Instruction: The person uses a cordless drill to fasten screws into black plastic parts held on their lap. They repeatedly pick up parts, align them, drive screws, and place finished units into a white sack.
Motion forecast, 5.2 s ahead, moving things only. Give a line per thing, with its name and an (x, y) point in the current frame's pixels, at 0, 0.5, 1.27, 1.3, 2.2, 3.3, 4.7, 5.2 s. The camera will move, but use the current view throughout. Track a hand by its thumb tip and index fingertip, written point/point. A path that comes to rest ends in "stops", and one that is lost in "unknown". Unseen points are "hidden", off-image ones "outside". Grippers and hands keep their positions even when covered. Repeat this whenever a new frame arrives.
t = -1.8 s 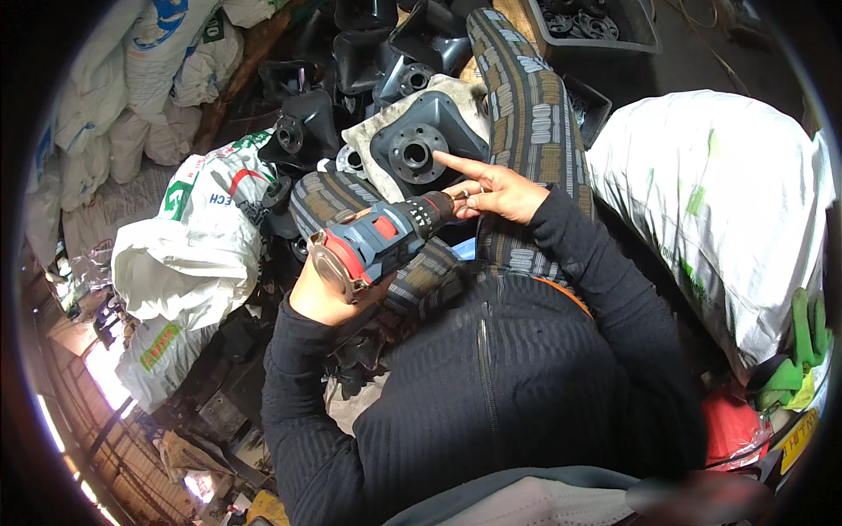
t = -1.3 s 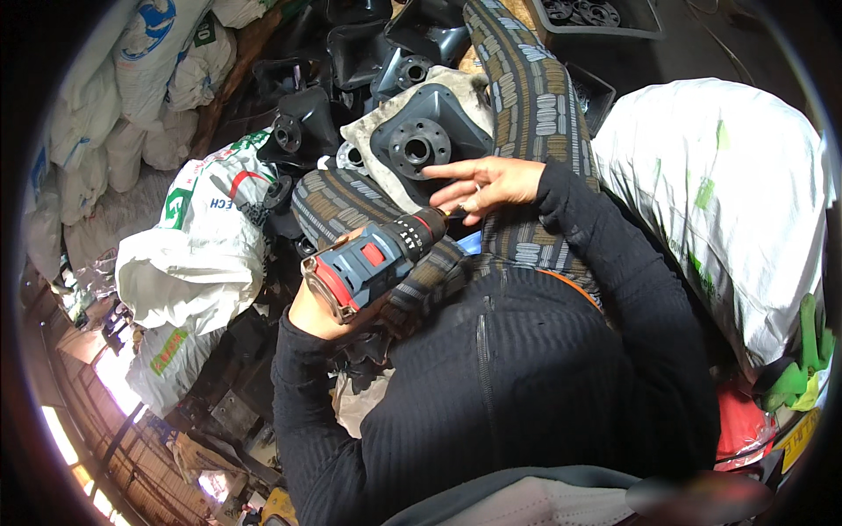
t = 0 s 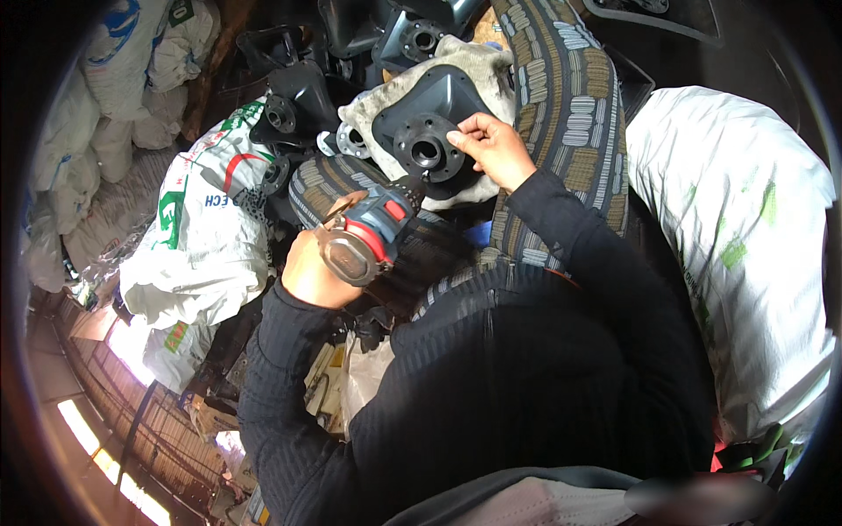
blue and red cordless drill: (375, 226) (381, 222) (411, 282) (411, 282) (386, 241) (410, 230) (403, 277) (366, 284)
left hand: (365, 263)/(373, 218) (389, 256)/(380, 209) (416, 297)/(419, 268) (416, 297)/(420, 268) (394, 270)/(392, 235) (420, 259)/(404, 189) (406, 290)/(387, 253) (363, 291)/(361, 251)
right hand: (448, 136)/(456, 138) (452, 133)/(455, 128) (491, 179)/(480, 153) (490, 177)/(480, 153) (462, 31)/(466, 21) (447, 137)/(452, 127) (623, 80)/(629, 73) (661, 83)/(656, 70)

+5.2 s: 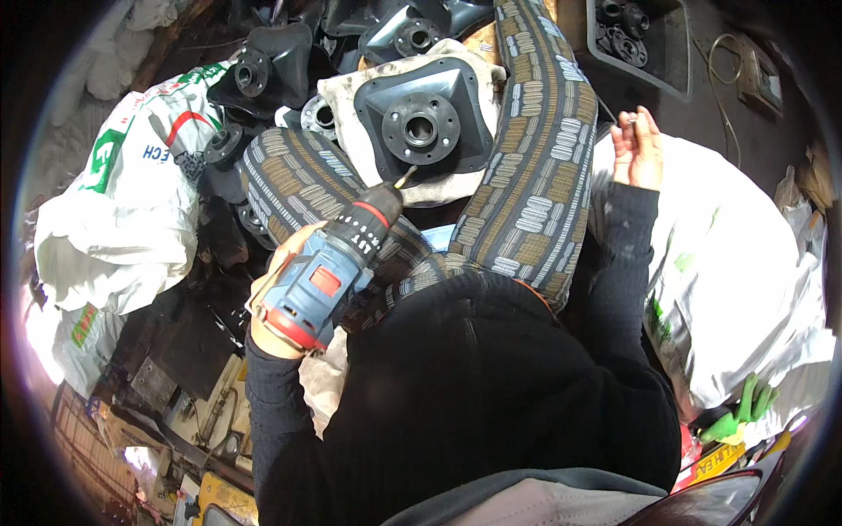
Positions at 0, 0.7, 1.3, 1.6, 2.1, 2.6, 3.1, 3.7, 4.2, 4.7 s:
blue and red cordless drill: (329, 270) (367, 260) (342, 224) (352, 171) (391, 174) (395, 168) (396, 223) (355, 264) stops
black plastic horn with flange: (424, 122) (424, 122) (424, 122) (424, 122) (424, 122) (424, 122) (423, 100) (206, 254) (226, 282) (147, 196)
left hand: (331, 274)/(328, 229) (368, 264)/(364, 213) (351, 240)/(361, 208) (362, 204)/(368, 149) (386, 201)/(386, 133) (393, 200)/(388, 144) (398, 251)/(371, 182) (229, 282)/(234, 266) (211, 266)/(212, 263) (157, 207)/(154, 204)
right hand: (634, 121)/(630, 111) (505, 141)/(492, 130) (486, 112)/(475, 102) (441, 87)/(428, 84) (395, 188)/(397, 123) (421, 151)/(412, 104) (453, 95)/(449, 87) (369, 120)/(339, 84) (593, 83)/(597, 66) (587, 127)/(583, 117)

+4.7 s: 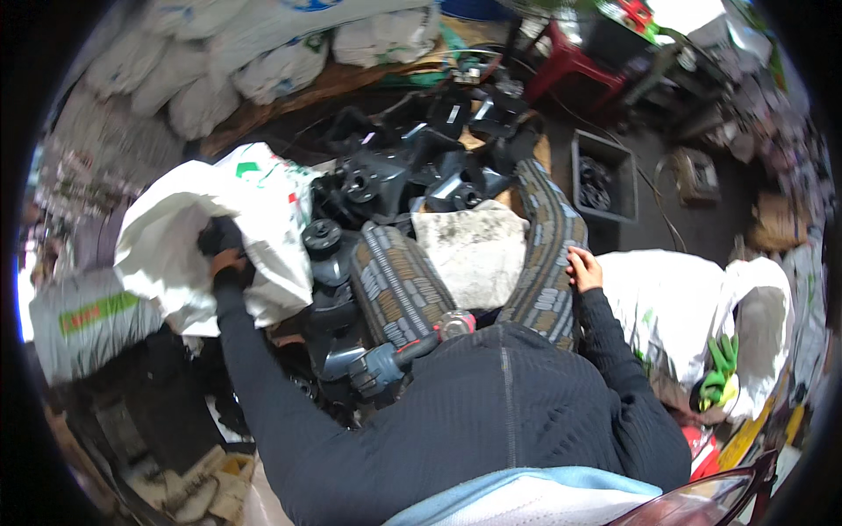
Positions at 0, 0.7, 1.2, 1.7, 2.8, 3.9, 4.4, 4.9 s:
black plastic square horn: hidden (463, 247) (455, 263) (467, 243) (454, 252) hidden (434, 245) (434, 245)
black round flange ring: hidden hidden (591, 176) (475, 256) (456, 276) hidden (440, 273) (438, 273)
left hand: (233, 254)/(227, 251) (441, 217)/(430, 223) (432, 251)/(421, 232) (445, 245)/(437, 235) (455, 274)/(442, 255) (426, 287)/(411, 265) (446, 282)/(433, 258) (445, 283)/(433, 258)
right hand: (573, 253)/(569, 248) (595, 199)/(598, 194) (575, 189)/(579, 181) (477, 291)/(476, 281) (542, 266)/(545, 262) (484, 209)/(484, 215) (520, 207)/(525, 208) (542, 216)/(545, 214)

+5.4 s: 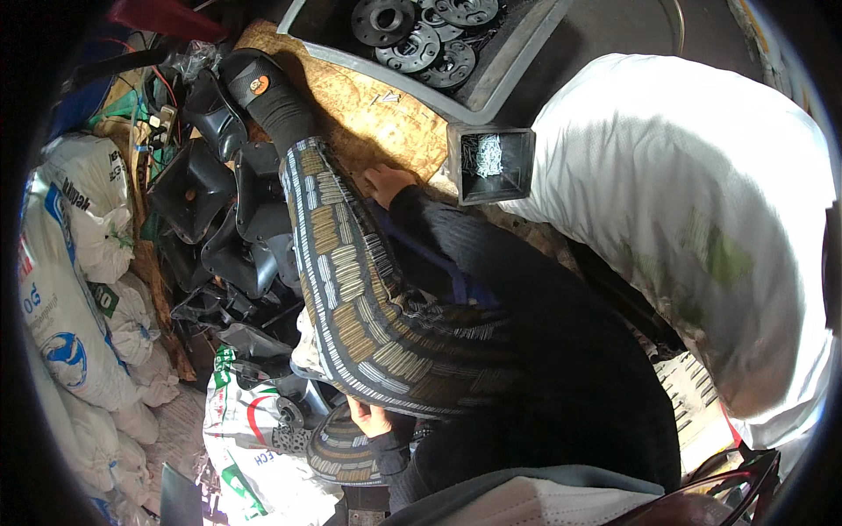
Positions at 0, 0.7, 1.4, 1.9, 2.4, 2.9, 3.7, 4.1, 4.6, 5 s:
black plastic square horn: (357, 358) (378, 353) (374, 354) (374, 364) stops
handful of silver screws: hidden hidden hidden hidden (516, 166) (519, 174) (500, 179) (503, 181) (504, 181) hidden
left hand: (377, 397)/(351, 380) (404, 382)/(366, 360) (399, 375)/(360, 360) (370, 392)/(337, 385) (335, 183)/(335, 178) (342, 160)/(340, 159) (367, 164)/(365, 158) (374, 162)/(371, 155) (373, 170)/(371, 160) (333, 276)/(322, 252)
right hand: (369, 192)/(366, 175) (467, 150)/(466, 137) (486, 144)/(489, 135) (480, 133)/(482, 125) (510, 167)/(506, 158) (515, 173)/(508, 169) (497, 161)/(490, 163) (506, 161)/(495, 165) (501, 165)/(493, 159) (482, 137)/(485, 148)

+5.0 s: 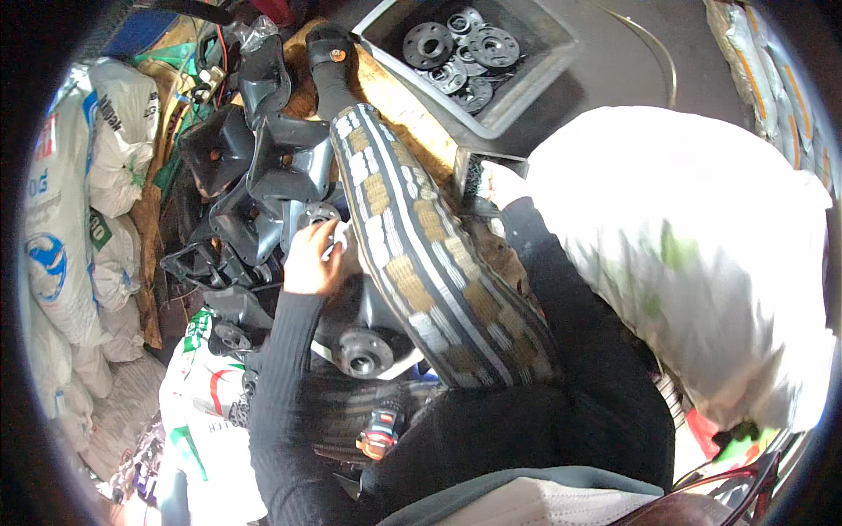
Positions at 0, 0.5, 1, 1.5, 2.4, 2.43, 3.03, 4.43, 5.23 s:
blue and red cordless drill: (380, 431) (380, 431) (380, 431) (405, 439) (371, 491) (370, 488) (368, 488) (330, 458) (311, 444)
handful of silver screws: hidden hidden hidden (466, 160) (423, 381) (421, 382) (423, 392) hidden hidden
left hand: (335, 250)/(331, 226) (357, 433)/(353, 423) (351, 423)/(347, 415) (381, 439)/(379, 429) (398, 482)/(374, 469) (397, 480)/(372, 467) (397, 479)/(378, 466) (359, 451)/(333, 437) (333, 435)/(308, 423)
right hand: (483, 164)/(483, 173) (397, 168)/(396, 165) (395, 129)/(384, 127) (457, 147)/(433, 124) (404, 382)/(381, 364) (403, 384)/(380, 366) (403, 400)/(377, 379) (382, 281)/(375, 289) (358, 346)/(391, 341)

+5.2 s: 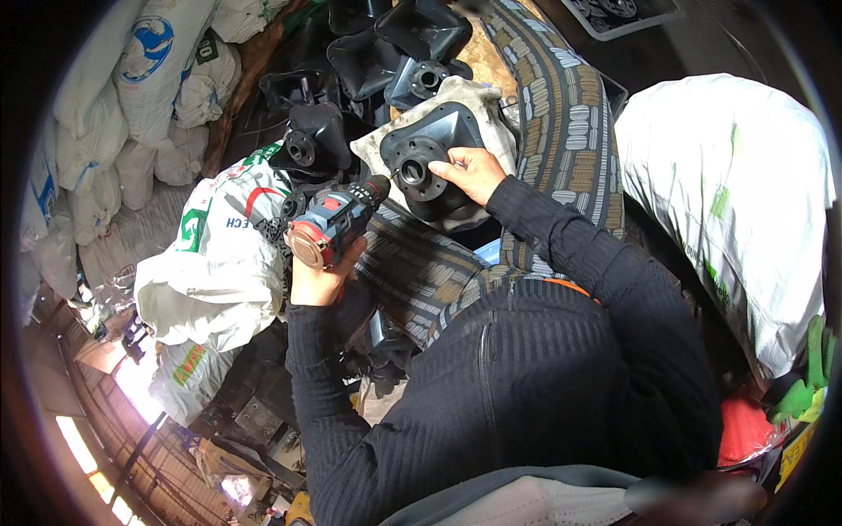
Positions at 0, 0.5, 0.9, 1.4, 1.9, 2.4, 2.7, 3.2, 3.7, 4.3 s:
blue and red cordless drill: (333, 220) (337, 210) (351, 210) (359, 198) (397, 276) (387, 280) (374, 288) (372, 297) (363, 285) (375, 244)
handful of silver screws: hidden hidden hidden hidden (495, 192) (483, 206) (484, 208) (496, 204) (506, 202) hidden
left hand: (356, 244)/(339, 216) (359, 237)/(339, 206) (358, 239)/(348, 210) (374, 229)/(355, 207) (420, 298)/(410, 271) (412, 302)/(401, 278) (400, 311)/(390, 289) (395, 323)/(387, 297) (380, 309)/(375, 281) (377, 276)/(371, 231)
right hand: (430, 165)/(462, 177) (439, 173)/(467, 187) (445, 182)/(472, 196) (443, 177)/(470, 189) (490, 171)/(467, 162) (475, 181)/(453, 178) (471, 186)/(452, 188) (470, 219)/(462, 218) (478, 172)/(466, 179) (453, 160)/(461, 167)

